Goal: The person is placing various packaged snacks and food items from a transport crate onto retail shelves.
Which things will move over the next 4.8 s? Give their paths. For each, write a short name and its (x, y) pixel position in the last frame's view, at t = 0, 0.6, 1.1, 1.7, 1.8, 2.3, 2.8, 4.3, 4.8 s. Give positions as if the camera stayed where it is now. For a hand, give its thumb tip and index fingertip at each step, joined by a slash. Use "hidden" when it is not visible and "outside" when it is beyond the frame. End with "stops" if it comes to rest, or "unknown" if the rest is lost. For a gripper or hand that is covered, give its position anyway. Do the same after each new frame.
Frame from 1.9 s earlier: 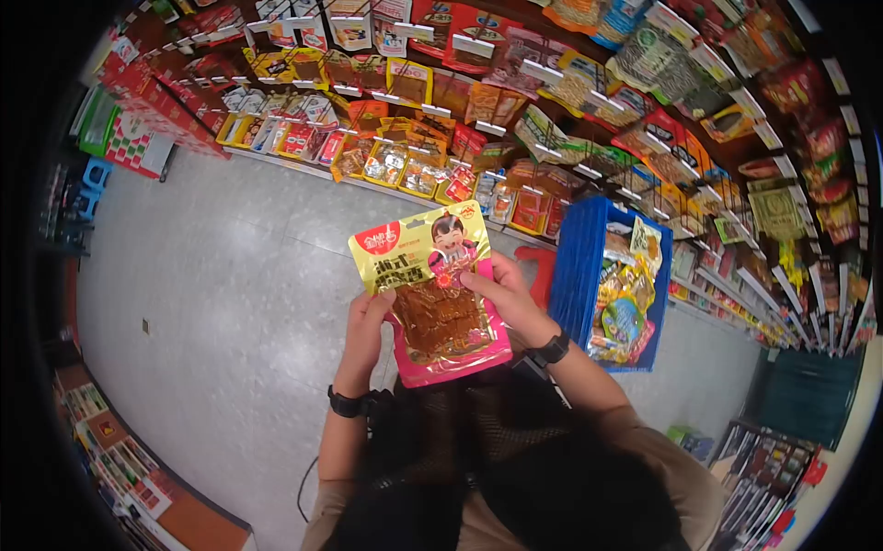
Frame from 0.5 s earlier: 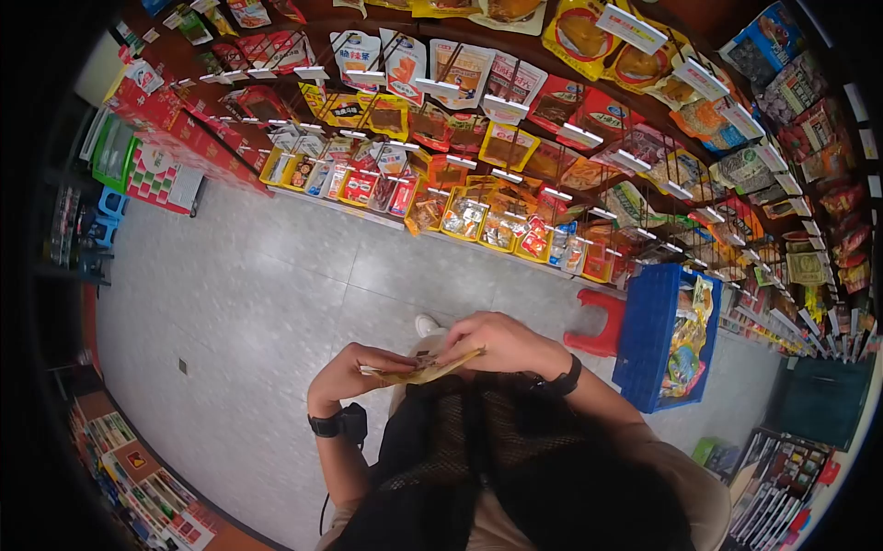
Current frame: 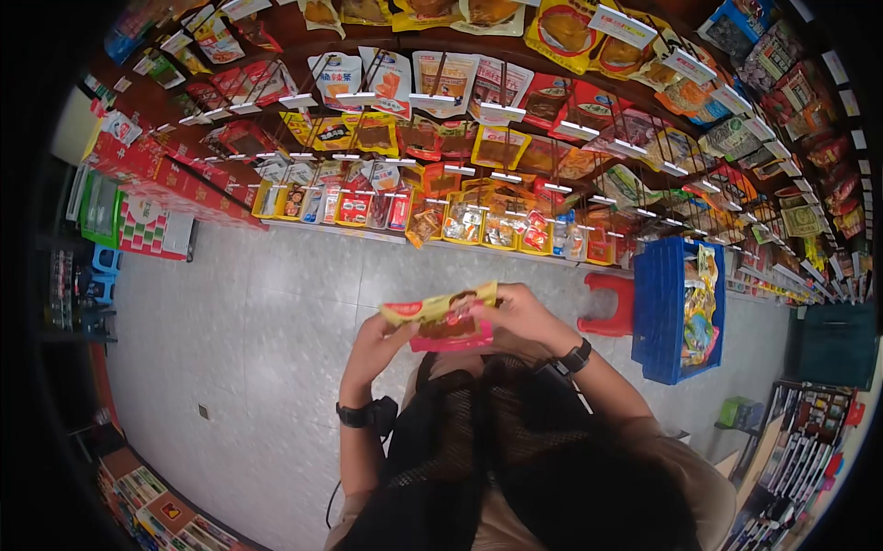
pink and yellow snack pouch: (446, 317) (468, 220) (452, 218) (456, 198) (456, 202) (454, 195) hidden (450, 145) (450, 145)
left hand: (415, 326)/(419, 315) (444, 194)/(448, 193) (438, 188)/(434, 196) (438, 178)/(439, 184) (439, 176)/(436, 183) (441, 167)/(435, 174) (434, 173)/(428, 183) (438, 339)/(440, 339) (511, 397)/(509, 398)
right hand: (475, 309)/(464, 305) (501, 199)/(495, 201) (472, 192)/(476, 205) (484, 186)/(480, 187) (484, 184)/(480, 186) (483, 180)/(477, 182) (477, 181)/(477, 184) (561, 286)/(557, 285) (677, 340)/(674, 338)

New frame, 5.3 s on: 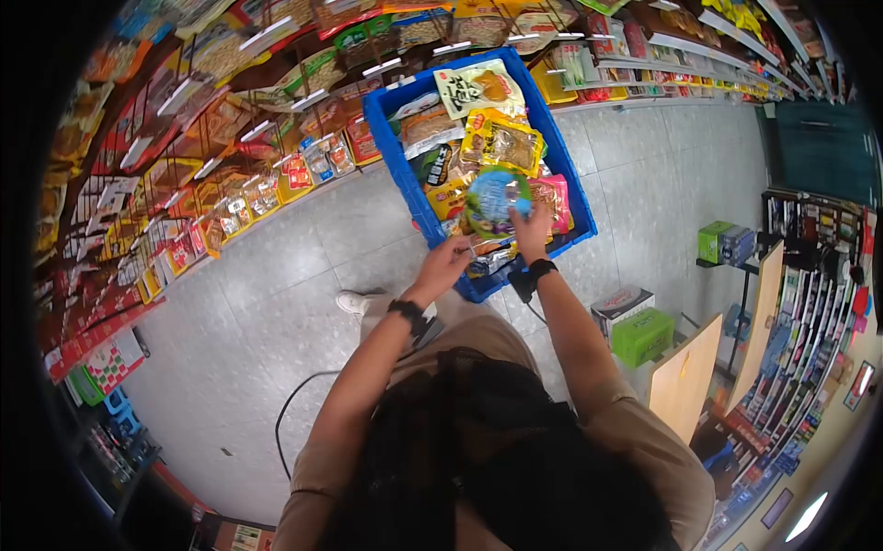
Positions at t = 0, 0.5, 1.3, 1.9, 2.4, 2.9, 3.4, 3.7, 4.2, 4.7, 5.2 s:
blue and green round plum pouch: (497, 201) (423, 247) (182, 438) (115, 409) (66, 369) hidden hidden hidden hidden hidden hidden
left hand: (470, 255)/(468, 242) (390, 271)/(387, 260) (191, 458)/(188, 447) (119, 432)/(119, 420) (69, 391)/(68, 380) unknown
right hand: (514, 212)/(528, 209) (460, 240)/(465, 237) (189, 445)/(171, 422) (100, 382)/(95, 378) unknown

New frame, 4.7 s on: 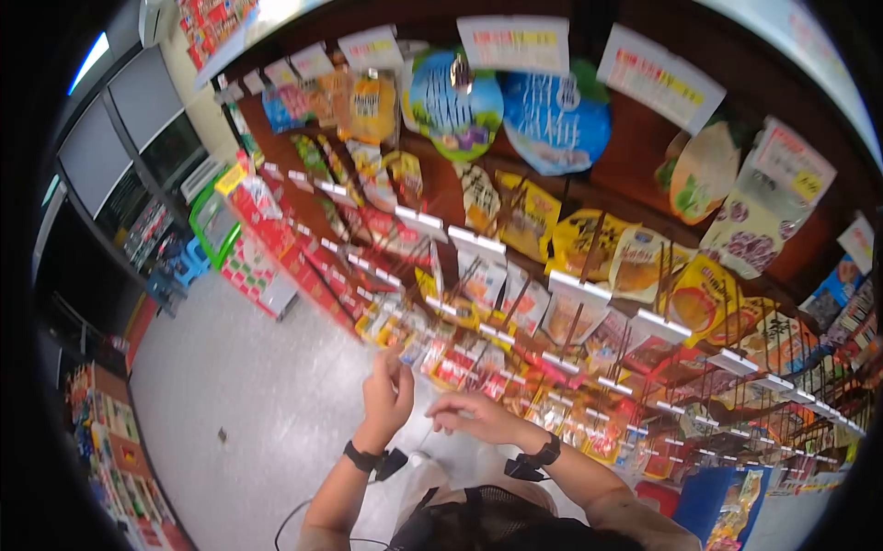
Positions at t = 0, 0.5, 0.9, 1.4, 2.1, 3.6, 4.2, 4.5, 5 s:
left hand: (408, 366)/(401, 349) outside outside outside outside unknown
right hand: (442, 424)/(432, 418) (617, 519)/(614, 520) outside outside outside unknown

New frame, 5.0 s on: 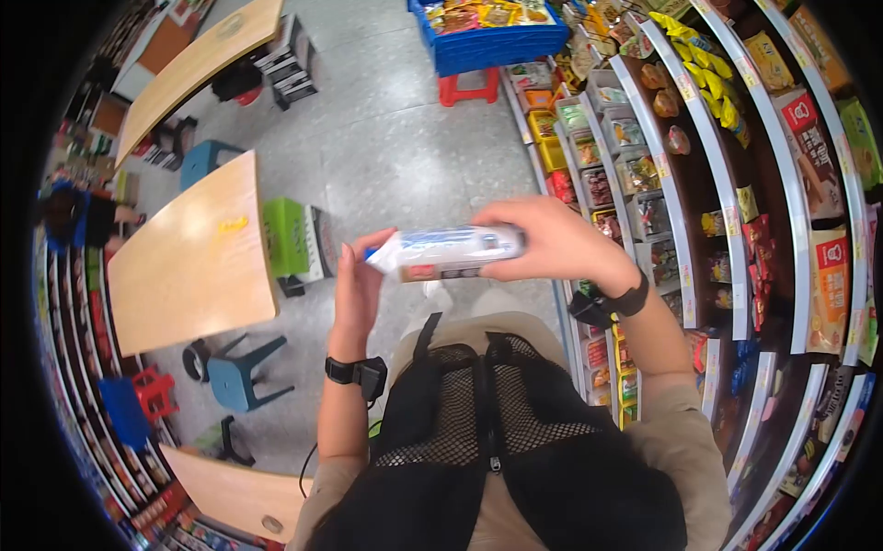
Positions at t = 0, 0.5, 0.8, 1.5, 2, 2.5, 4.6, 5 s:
white and blue breakfast biscuit pack: (444, 252) (584, 442) (606, 506) outside outside outside hidden hidden
left hand: (343, 245)/(389, 229) (547, 482)/(552, 445) (587, 515)/(582, 495) outside outside outside (516, 444)/(514, 441) (470, 404)/(474, 402)
right hand: (498, 268)/(483, 228) (607, 439)/(587, 442) (621, 508)/(611, 494) outside outside outside (616, 432)/(614, 431) (622, 318)/(616, 318)

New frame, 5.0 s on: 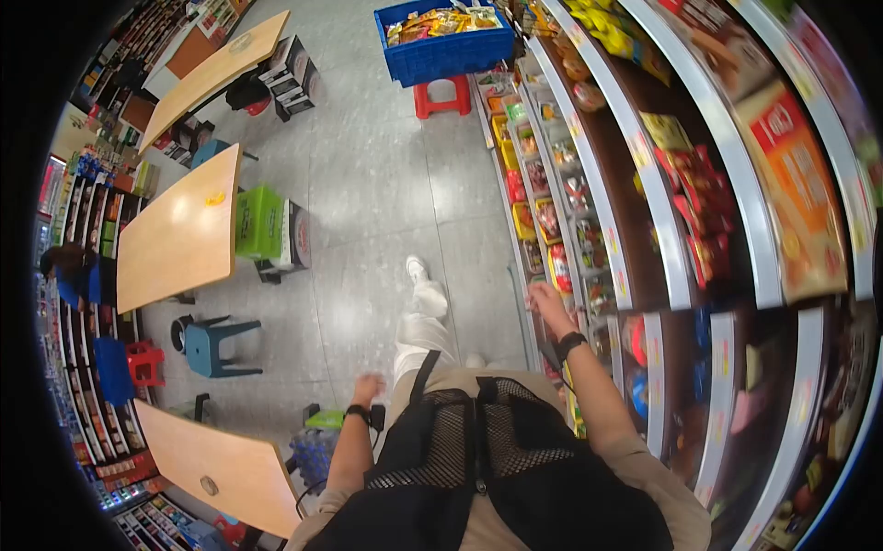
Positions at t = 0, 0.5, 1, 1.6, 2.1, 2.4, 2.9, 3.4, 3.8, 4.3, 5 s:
pink and yellow dried tofu pouch: hidden (410, 32) (410, 32) (408, 22) outside outside outside outside outside outside outside
left hand: (376, 378)/(383, 378) (325, 237)/(325, 240) (382, 41)/(386, 45) (401, 29)/(403, 33) outside outside outside outside outside outside outside
right hand: (533, 290)/(528, 292) (523, 238)/(528, 246) (431, 55)/(432, 57) (415, 17)/(411, 21) outside outside outside outside outside outside outside

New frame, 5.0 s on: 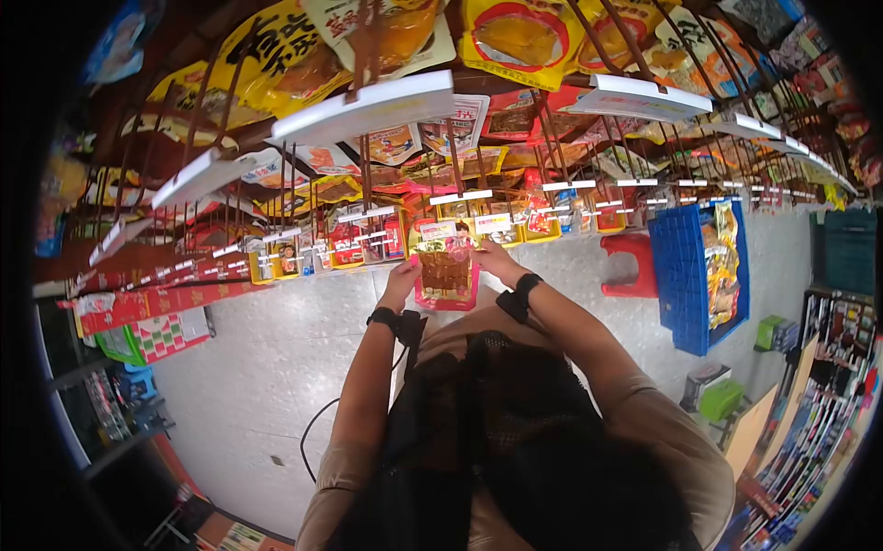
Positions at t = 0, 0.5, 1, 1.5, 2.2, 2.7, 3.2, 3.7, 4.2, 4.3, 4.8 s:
pink and yellow dried tofu pouch: (444, 263) (442, 257) (445, 238) hidden hidden hidden hidden hidden hidden hidden hidden
small yellow and white snack packet: (706, 321) (706, 321) (706, 321) (706, 321) (706, 321) (706, 321) (709, 322) (733, 321) (738, 351) (743, 358) (773, 363)
left hand: (420, 262)/(423, 265) (414, 259)/(416, 260) (415, 247)/(414, 249) (390, 337)/(388, 334) (485, 363)/(487, 358) (553, 437)/(553, 434) (702, 350)/(698, 349) (745, 327)/(741, 326) (755, 364)/(750, 357) (759, 376)/(754, 368) (779, 378)/(774, 374)
right hand: (467, 251)/(468, 249) (462, 245)/(463, 245) (465, 229)/(467, 231) (523, 275)/(524, 277) (583, 300)/(580, 301) (692, 339)/(689, 342) (725, 324)/(726, 320) (758, 341)/(759, 334) (760, 354)/(754, 351) (764, 354)/(759, 352) (793, 359)/(788, 357)

